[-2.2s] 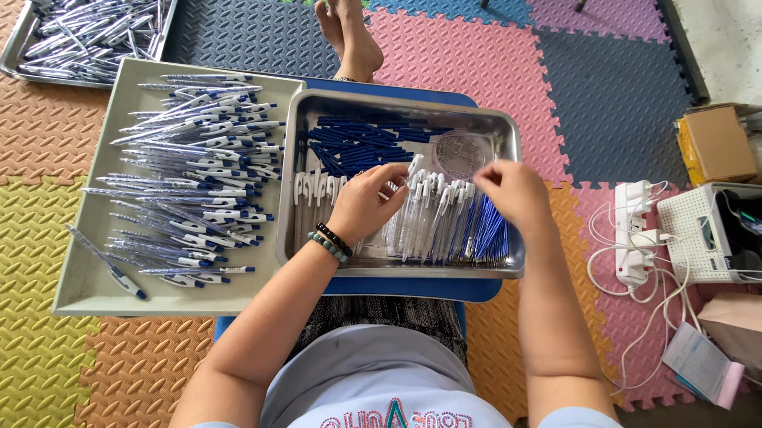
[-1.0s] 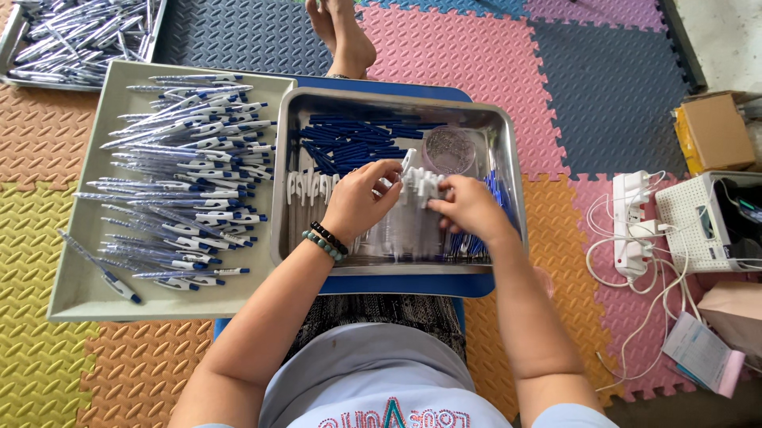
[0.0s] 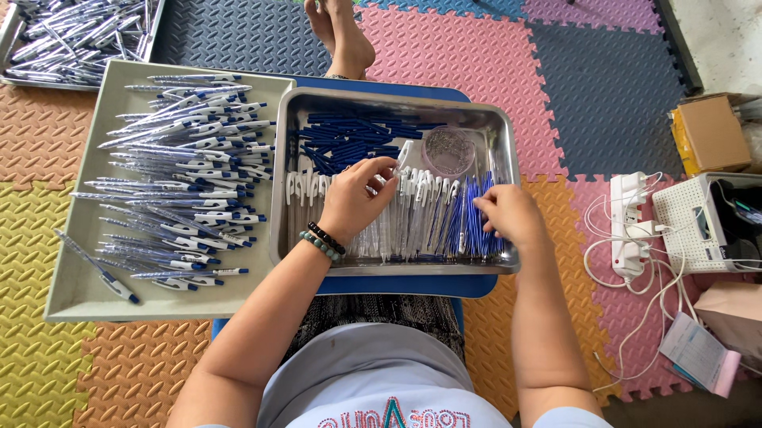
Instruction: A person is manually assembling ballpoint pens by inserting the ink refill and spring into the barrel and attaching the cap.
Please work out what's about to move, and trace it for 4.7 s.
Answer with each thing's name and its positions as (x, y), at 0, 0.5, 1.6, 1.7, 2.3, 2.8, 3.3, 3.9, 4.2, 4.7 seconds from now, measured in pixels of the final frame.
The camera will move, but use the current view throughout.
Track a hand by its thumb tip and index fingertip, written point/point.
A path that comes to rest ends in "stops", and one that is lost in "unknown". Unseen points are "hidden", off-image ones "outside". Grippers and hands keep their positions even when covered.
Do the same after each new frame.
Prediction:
clear pen barrel with white clip: (401, 158) (413, 172) (385, 148) (382, 145) (378, 145) (392, 153) (403, 160) stops
thin blue ink refill: (482, 216) (484, 131) hidden hidden hidden hidden hidden hidden hidden hidden
dark blue pen plunger: hidden hidden hidden (397, 146) (401, 140) (404, 159) (435, 128) (429, 131) (427, 131) (421, 135)
left hand: (392, 184)/(396, 164) (403, 193)/(410, 175) (386, 171)/(390, 150) (382, 169)/(387, 147) (377, 167)/(377, 149) (389, 172)/(394, 151) (395, 181)/(400, 162) stops
right hand: (478, 205)/(479, 210) (506, 113)/(522, 101) (411, 143)/(407, 138) (405, 151)/(404, 148) (411, 149)/(408, 140) (409, 177)/(412, 159) (442, 120)/(446, 106) (427, 125)/(432, 112) (427, 126)/(425, 108) (426, 126)/(425, 122)

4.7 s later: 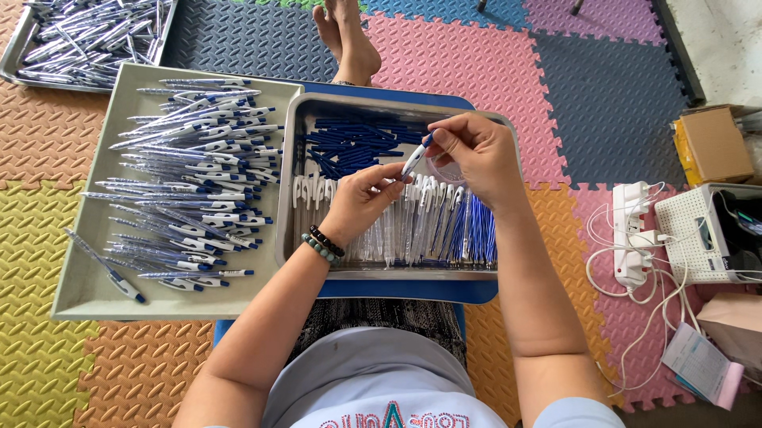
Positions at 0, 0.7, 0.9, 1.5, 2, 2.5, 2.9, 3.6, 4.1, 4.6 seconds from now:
clear pen barrel with white clip: hidden hidden hidden hidden hidden hidden hidden (417, 199) (412, 168) (407, 165)
left hand: (403, 184)/(409, 163) (401, 184)/(408, 164) (401, 184)/(408, 165) (401, 188)/(406, 168) (386, 182)/(397, 161) (184, 163)/(201, 155) (350, 183)/(357, 171) (420, 213)/(422, 206) (417, 198)/(413, 174) (407, 194)/(405, 165)
right hand: (432, 131)/(432, 128) (422, 141)/(427, 141) (424, 141)/(427, 140) (426, 147)/(428, 145) (440, 141)/(440, 126) (459, 156)/(460, 151) (441, 177)/(439, 171) (450, 201)/(458, 202) (437, 150)/(440, 147) (447, 171)/(449, 169)

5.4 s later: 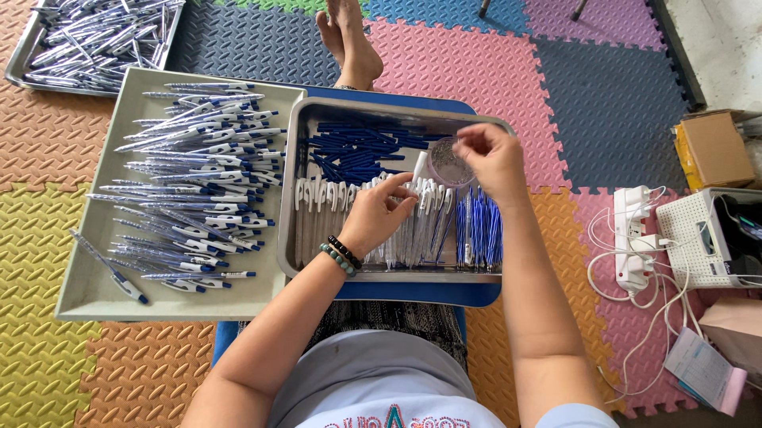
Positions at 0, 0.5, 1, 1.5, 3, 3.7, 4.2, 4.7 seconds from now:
clear pen barrel with white clip: (418, 171) (426, 176) (426, 177) (424, 175) (430, 182) (371, 144) (383, 150) (403, 165)
dark blue pen plunger: hidden hidden hidden hidden hidden hidden (406, 146) (427, 145)
left hand: (409, 203)/(412, 174) (414, 205)/(421, 176) (414, 204)/(420, 175) (414, 203)/(419, 174) (419, 206)/(424, 180) (374, 163)/(374, 145) (380, 168)/(381, 155) (395, 178)/(397, 164)
right hand: (452, 148)/(455, 132) (436, 144)/(447, 136) (443, 161)/(445, 155) (452, 221)/(458, 225) (460, 136)/(478, 116) (408, 165)/(409, 161) (412, 152)/(405, 141) (440, 144)/(436, 138)

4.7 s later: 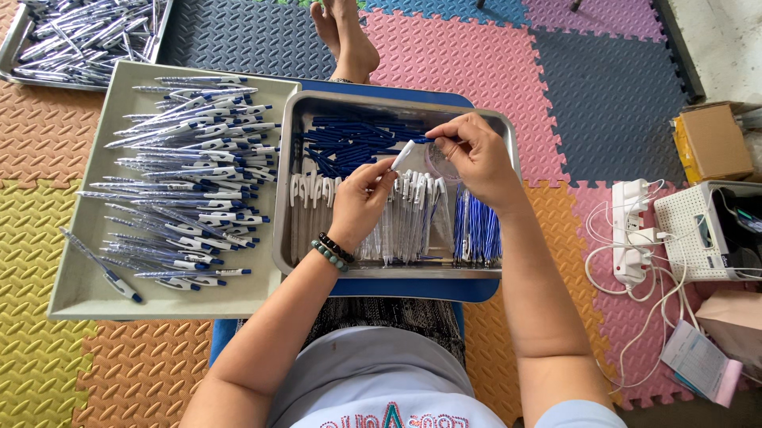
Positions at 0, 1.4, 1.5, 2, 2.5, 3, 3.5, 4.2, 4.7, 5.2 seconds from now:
clear pen barrel with white clip: (400, 160) (411, 161) (411, 160) (411, 161) (414, 160) (333, 136) hidden hidden hidden hidden
dark blue pen plunger: (424, 140) (426, 134) (424, 139) (399, 134) (376, 129) (354, 124) hidden hidden hidden hidden
left hand: (392, 174)/(394, 159) (404, 179)/(409, 163) (402, 178)/(407, 162) (400, 179)/(406, 163) (402, 179)/(407, 164) (312, 153)/(323, 138) (195, 165)/(206, 135) (460, 247)/(459, 255) (464, 229)/(481, 237) (405, 165)/(415, 150)
right hand: (437, 139)/(433, 133) (425, 132)/(432, 120) (424, 130)/(432, 124) (419, 140)/(425, 139) (423, 137)/(427, 136) (460, 158)/(459, 154) (445, 183)/(446, 179) (451, 169)/(453, 159) (466, 149)/(470, 143) (444, 137)/(456, 126)

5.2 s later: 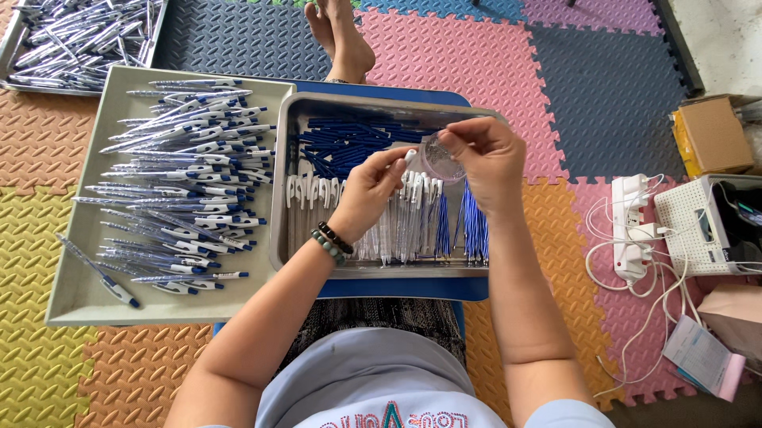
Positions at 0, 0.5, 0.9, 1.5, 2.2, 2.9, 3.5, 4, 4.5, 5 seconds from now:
clear pen barrel with white clip: (405, 163) (404, 164) (393, 163) (388, 160) (389, 161) (420, 196) (403, 178) (380, 161) (367, 155) (380, 164)
thin blue ink refill: hidden hidden hidden hidden (457, 225) (467, 150) (415, 157) hidden hidden hidden
dark blue pen plunger: hidden hidden hidden hidden hidden hidden hidden hidden (388, 141) (404, 146)
left hand: (402, 163)/(412, 149) (400, 170)/(405, 150) (394, 174)/(395, 145) (389, 174)/(386, 141) (395, 181)/(389, 143) (416, 215)/(422, 181) (409, 198)/(407, 163) (387, 175)/(380, 143) (374, 170)/(367, 140) (379, 179)/(383, 149)
right hand: (440, 134)/(453, 123) (406, 156)/(414, 148) (452, 201)/(452, 200) (445, 213)/(448, 204) (446, 217)/(451, 197) (478, 141)/(506, 116) (440, 137)/(433, 130) (396, 144)/(398, 141) (401, 152)/(399, 142) (421, 149)/(418, 145)

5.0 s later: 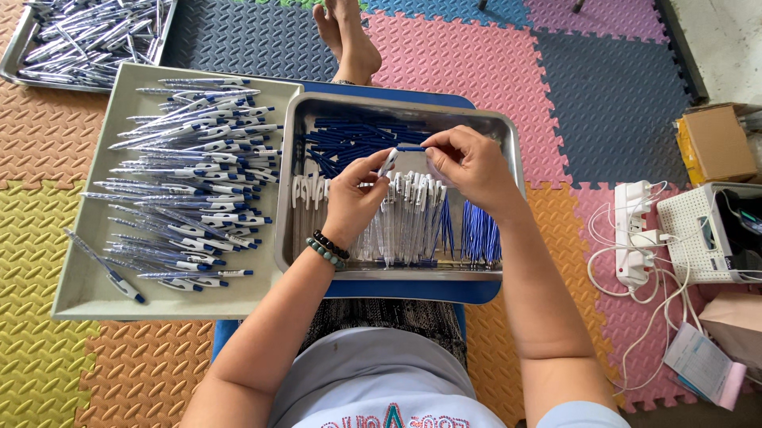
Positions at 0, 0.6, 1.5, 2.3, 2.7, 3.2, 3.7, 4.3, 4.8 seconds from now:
clear pen barrel with white clip: (386, 165) (404, 175) (407, 170) (406, 170) (407, 172) (409, 172) (403, 164) hidden hidden
left hand: (385, 180)/(390, 150) (402, 192)/(409, 161) (404, 188)/(405, 156) (404, 188)/(404, 159) (402, 190)/(404, 161) (403, 190)/(407, 161) (396, 182)/(403, 154) (209, 154)/(227, 136) (404, 211)/(389, 184)
right hand: (428, 151)/(425, 147) (420, 138)/(426, 127) (415, 145)/(418, 135) (411, 148)/(416, 151) (412, 150)/(420, 156) (415, 154)/(417, 156) (429, 145)/(427, 138) (460, 161)/(462, 156) (457, 149)/(456, 143)

